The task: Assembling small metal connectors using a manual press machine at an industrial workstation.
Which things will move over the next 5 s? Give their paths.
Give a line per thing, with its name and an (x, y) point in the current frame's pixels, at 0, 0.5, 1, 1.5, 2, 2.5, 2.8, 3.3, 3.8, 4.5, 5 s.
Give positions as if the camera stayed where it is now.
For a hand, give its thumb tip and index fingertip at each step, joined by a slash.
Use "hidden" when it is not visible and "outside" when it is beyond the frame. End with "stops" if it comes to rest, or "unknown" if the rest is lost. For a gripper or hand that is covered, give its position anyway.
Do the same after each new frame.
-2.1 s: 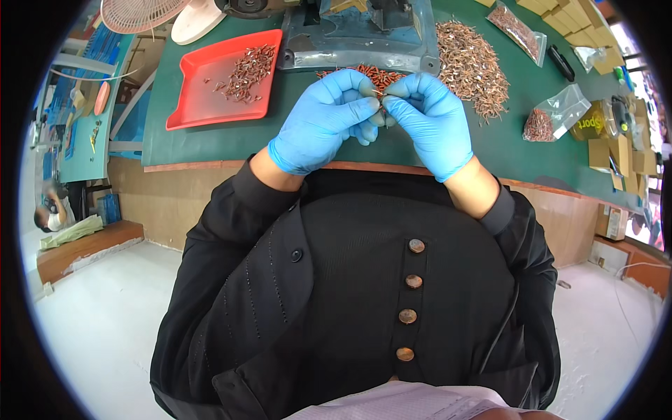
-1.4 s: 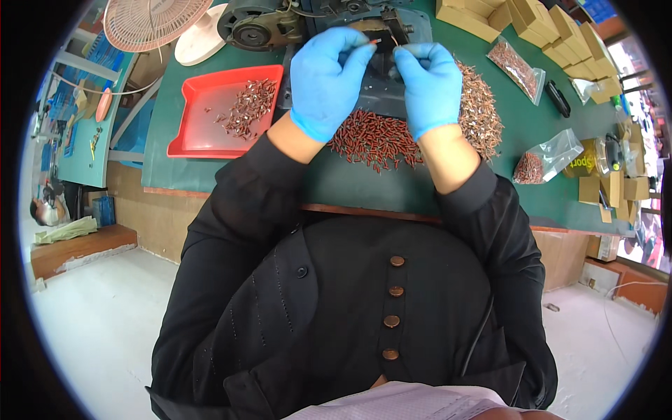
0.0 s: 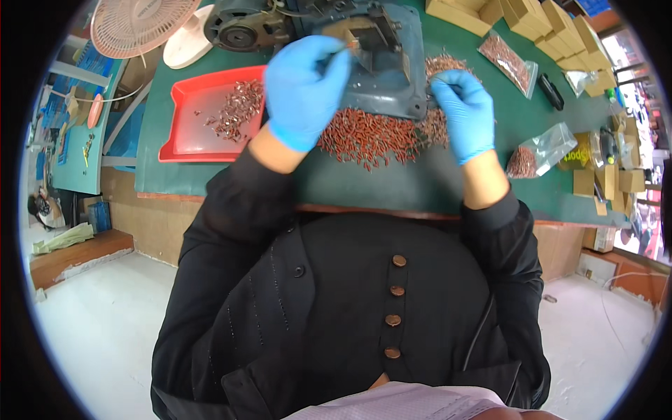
small red connector piece: (352, 45) (321, 152) (373, 215) (369, 214) (219, 139) hidden hidden hidden hidden hidden hidden
thin metal terminal: (356, 44) (328, 148) (379, 217) (374, 214) (223, 137) hidden hidden hidden hidden hidden hidden
small red connector piece: hidden hidden hidden hidden hidden hidden hidden hidden (358, 200) (371, 144) (361, 16)
thin metal terminal: hidden hidden hidden hidden hidden hidden hidden (442, 165) (382, 193) (376, 130) (376, 15)
left hand: (340, 55)/(337, 53) (307, 159)/(314, 147) (358, 221)/(370, 208) (354, 222)/(365, 209) (220, 139)/(216, 131) (327, 170)/(328, 162) (304, 148)/(306, 143) (315, 163)/(313, 162) (351, 201)/(355, 197) (361, 153)/(361, 142) (354, 23)/(350, 16)
right hand: (433, 83)/(433, 79) (431, 164)/(428, 153) (391, 218)/(386, 207) (385, 218)/(382, 211) (458, 166)/(457, 158) (459, 170)/(461, 161) (452, 169)/(453, 163) (448, 166)/(449, 162) (391, 197)/(388, 188) (380, 135)/(381, 130) (378, 23)/(385, 25)

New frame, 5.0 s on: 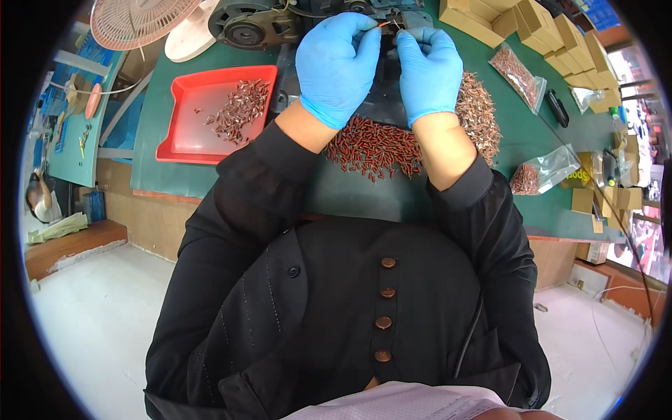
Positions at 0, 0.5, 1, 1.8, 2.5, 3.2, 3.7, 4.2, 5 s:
small red connector piece: (381, 25) (386, 15) (389, 13) (390, 13) (395, 22) (230, 124) hidden hidden hidden
thin metal terminal: hidden hidden hidden hidden hidden hidden (456, 176) (427, 199) (393, 201)
left hand: (373, 32)/(370, 24) (381, 25)/(377, 23) (383, 19)/(379, 15) (387, 21)/(382, 16) (388, 29)/(383, 25) (227, 128)/(222, 123) (341, 166)/(343, 157) (386, 201)/(398, 186) (384, 204)/(388, 199)
right hand: (399, 34)/(405, 37) (396, 23)/(403, 27) (396, 22)/(401, 24) (398, 22)/(399, 24) (405, 41)/(403, 39) (465, 169)/(466, 160) (466, 177)/(466, 169) (432, 206)/(427, 200) (394, 209)/(394, 200)

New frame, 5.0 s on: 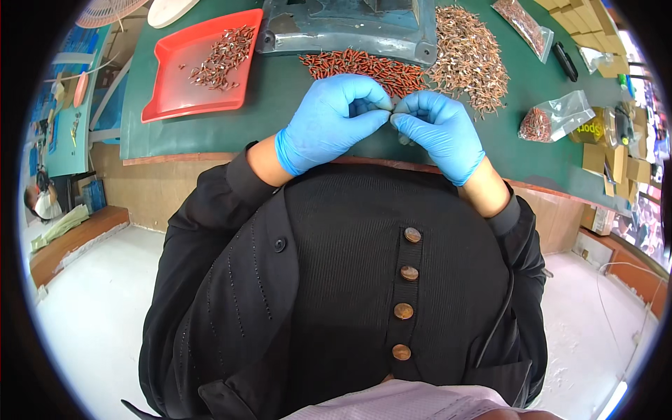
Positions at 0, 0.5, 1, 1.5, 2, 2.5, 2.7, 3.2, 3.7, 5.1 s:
small red connector piece: hidden hidden (323, 81) (388, 90) (393, 15) outside outside outside outside hidden
thin metal terminal: (392, 112) (383, 120) (384, 115) (387, 78) (401, 2) outside outside outside outside hidden
left hand: (380, 115)/(384, 109) (319, 87)/(315, 80) (320, 85)/(317, 81) (382, 95)/(387, 90) (385, 26)/(384, 16) outside outside outside outside (306, 85)/(306, 76)
right hand: (394, 122)/(393, 114) (393, 125)/(393, 121) (393, 122)/(392, 115) (394, 85)/(396, 76) (404, 9)/(407, 4) outside outside outside outside (457, 107)/(460, 103)

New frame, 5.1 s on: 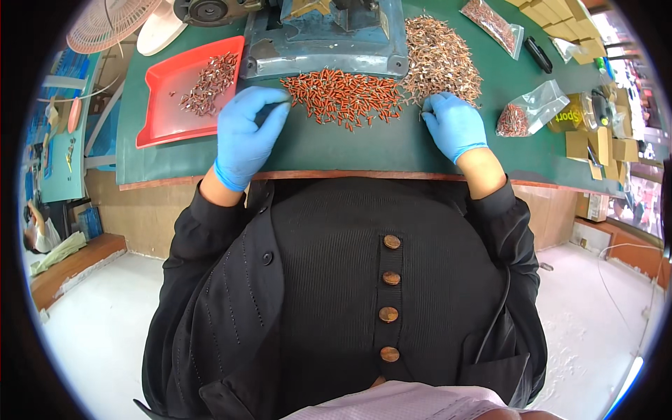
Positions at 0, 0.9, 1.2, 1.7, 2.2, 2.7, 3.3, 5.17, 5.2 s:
small red connector piece: hidden hidden hidden hidden hidden hidden (329, 119) outside outside
thin metal terminal: hidden hidden (418, 108) (369, 135) (353, 129) (355, 134) (341, 123) outside outside
left hand: (284, 106)/(284, 98) (327, 123)/(327, 118) (337, 124)/(342, 115) (357, 139)/(366, 130) (330, 119)/(334, 108) (302, 117)/(299, 113) (321, 125)/(324, 118) outside outside
right hand: (428, 113)/(431, 108) (430, 114)/(431, 110) (422, 111)/(423, 107) (372, 143)/(362, 135) (360, 138)/(361, 130) (363, 141)/(362, 135) (348, 131)/(346, 122) outside outside

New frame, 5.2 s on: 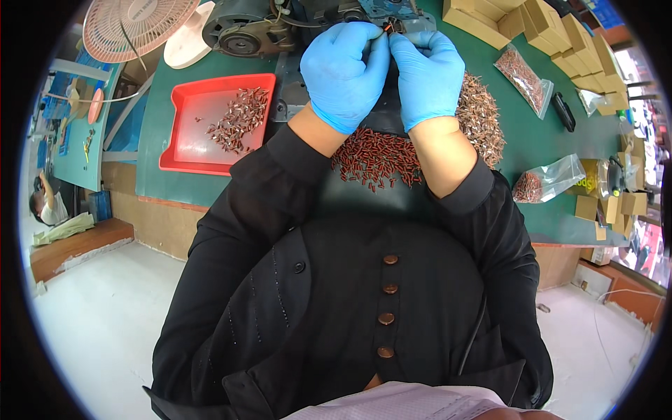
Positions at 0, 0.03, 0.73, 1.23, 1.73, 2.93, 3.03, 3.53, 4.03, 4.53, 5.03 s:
small red connector piece: (387, 28) (388, 28) (393, 30) (292, 110) hidden hidden hidden hidden hidden hidden hidden
thin metal terminal: (392, 28) (392, 28) (397, 29) (297, 107) hidden hidden hidden hidden hidden hidden hidden
small red connector piece: hidden hidden hidden hidden hidden hidden hidden hidden hidden (352, 186) (377, 206)
thin metal terminal: hidden hidden hidden hidden hidden (405, 220) (393, 219) (419, 321) (398, 215) (391, 219) (391, 217)
left hand: (381, 38)/(378, 35) (381, 39)/(378, 36) (385, 41)/(383, 38) (287, 119)/(283, 116) (260, 166)/(258, 161) (396, 224)/(402, 219) (388, 221)/(390, 217) (411, 314)/(415, 315) (350, 192)/(348, 182) (347, 189)/(351, 182) (369, 211)/(378, 196)
right hand: (394, 37)/(400, 41) (394, 37)/(399, 41) (396, 39)/(399, 42) (467, 162)/(467, 157) (463, 193)/(464, 186) (404, 222)/(400, 217) (395, 222)/(392, 216) (424, 307)/(423, 295) (404, 223)/(405, 219) (398, 227)/(398, 222) (397, 226)/(395, 215)

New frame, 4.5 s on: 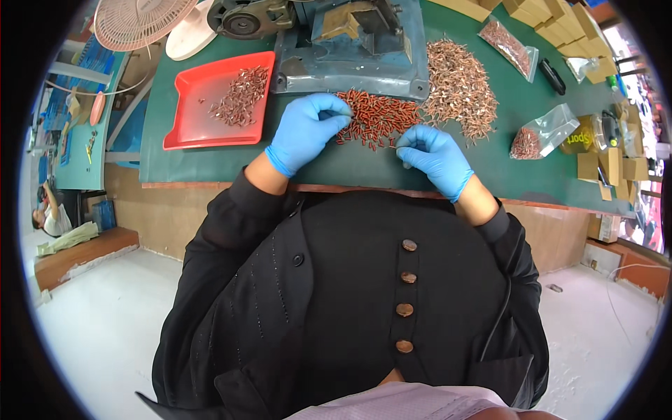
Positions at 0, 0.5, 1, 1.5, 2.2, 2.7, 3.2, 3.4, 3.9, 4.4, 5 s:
small red connector piece: (351, 115) (375, 121) (383, 129) (373, 96) outside outside outside outside (265, 69) hidden hidden
thin metal terminal: (392, 147) (391, 132) (386, 120) (380, 85) outside outside outside outside (268, 67) hidden hidden
left hand: (346, 118)/(349, 112) (368, 124)/(375, 112) (380, 138)/(381, 113) (367, 111)/(365, 97) outside outside outside outside (261, 74)/(257, 71) (267, 103)/(264, 95) (393, 173)/(403, 162)
right hand: (400, 154)/(399, 149) (397, 139)/(394, 131) (391, 127)/(393, 118) (381, 93)/(387, 90) outside outside outside outside (457, 107)/(456, 102) (453, 145)/(457, 141) (406, 171)/(401, 169)

